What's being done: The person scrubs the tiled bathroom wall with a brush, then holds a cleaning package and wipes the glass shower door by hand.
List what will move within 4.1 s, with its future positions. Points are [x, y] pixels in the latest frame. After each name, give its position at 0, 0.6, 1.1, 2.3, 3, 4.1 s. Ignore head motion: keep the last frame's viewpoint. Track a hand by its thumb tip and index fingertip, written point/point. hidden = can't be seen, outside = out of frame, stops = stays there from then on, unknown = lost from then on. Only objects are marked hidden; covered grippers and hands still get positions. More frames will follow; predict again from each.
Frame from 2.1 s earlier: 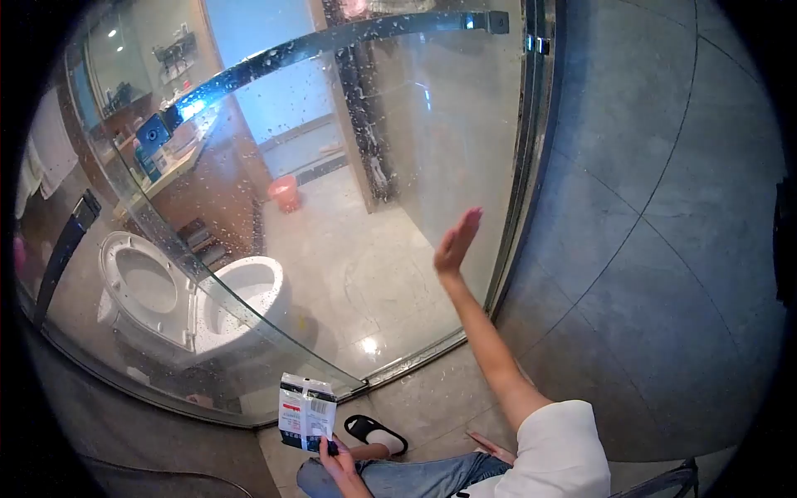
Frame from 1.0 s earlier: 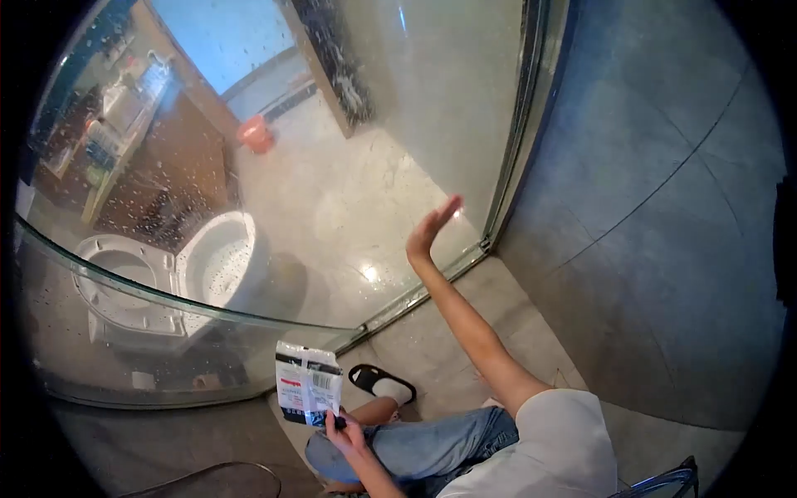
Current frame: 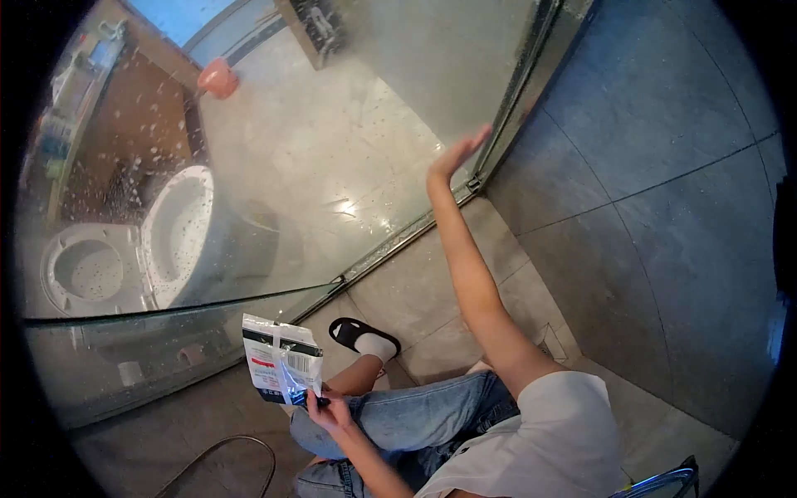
white and dark green cleaner packet: [281, 361] [288, 356] [279, 359] [324, 360] [313, 329] hidden
left hand: [308, 395]/[305, 384] [310, 390]/[308, 381] [308, 391]/[305, 378] [332, 399]/[319, 390] [327, 363]/[319, 350] unknown
right hand: [470, 138]/[489, 128] [418, 146]/[449, 130] [394, 241]/[371, 239] [389, 307]/[369, 316] [370, 273]/[360, 280] unknown

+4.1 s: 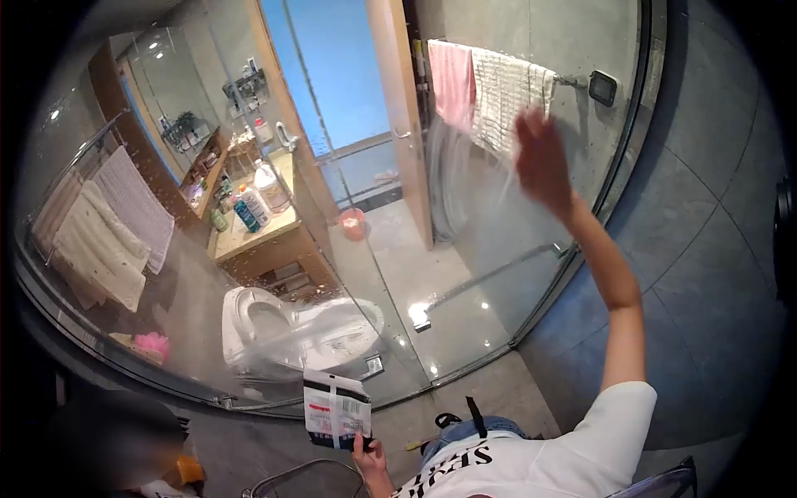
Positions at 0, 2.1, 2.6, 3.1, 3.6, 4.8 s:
white and dark green cleaner packet: [337, 412] [317, 394] [317, 404] [319, 413] [303, 430] [336, 428]
left hand: [355, 435]/[353, 429] [346, 420]/[349, 424] [342, 436]/[346, 439] [335, 446]/[337, 433] [326, 460]/[313, 447] [346, 461]/[336, 453]
right hand: [508, 159]/[505, 129] [608, 22]/outside [570, 192]/[587, 175] [414, 156]/[392, 119] [394, 360]/[370, 352] [371, 385]/[354, 391]

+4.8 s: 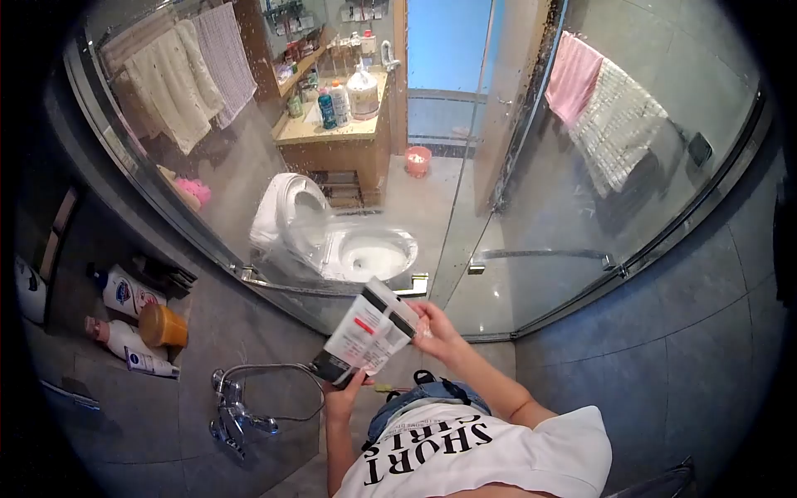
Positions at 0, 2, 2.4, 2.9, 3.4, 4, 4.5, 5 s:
white and dark green cleaner packet: [366, 334] [315, 422] [316, 425] [311, 414] [303, 413] [303, 418] [304, 405] [311, 388]
sliding glass shower door with chrome handle: [318, 187] [318, 187] [318, 187] [310, 192] [326, 194] [316, 209] [370, 321] [370, 321]
left hand: [361, 372]/[354, 359] [343, 448]/[329, 442] [344, 449]/[329, 445] [338, 442]/[322, 437] [332, 439]/[316, 435] [331, 444]/[313, 439] [330, 436]/[315, 428] [316, 420]/[317, 411]
right hand: [420, 302]/[401, 302] [117, 117]/[103, 85] [208, 237]/[191, 228] [261, 287]/[284, 291] [271, 282]/[280, 278] [208, 207]/[193, 208] [263, 213]/[240, 215] [419, 310]/[386, 297]

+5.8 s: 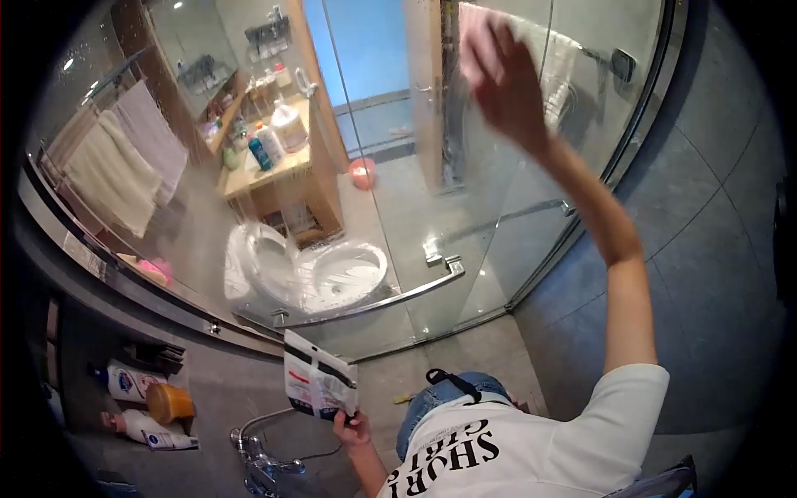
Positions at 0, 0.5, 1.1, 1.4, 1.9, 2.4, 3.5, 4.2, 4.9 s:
white and dark green cleaner packet: [320, 377] [319, 375] [321, 373] [331, 373] [349, 368] [346, 384] [324, 441] [327, 439] [352, 441]
sliding glass shower door with chrome handle: [330, 212] [330, 212] [330, 212] [330, 212] [330, 212] [330, 212] [291, 275] [327, 256] [340, 278]
left hand: [337, 412]/[338, 398] [336, 411]/[337, 397] [340, 414]/[341, 396] [351, 416]/[352, 400] [362, 410]/[353, 395] [364, 416]/[355, 408] [346, 461]/[336, 457] [346, 461]/[337, 457] [368, 460]/[363, 456]
right hand: [480, 79]/[465, 42] [489, 68]/[488, 31] [486, 141]/[474, 110] [466, 242]/[453, 235] [444, 307]/[424, 327] [372, 346]/[358, 357] [207, 305]/[212, 306] [272, 314]/[264, 320] [290, 330]/[273, 335]

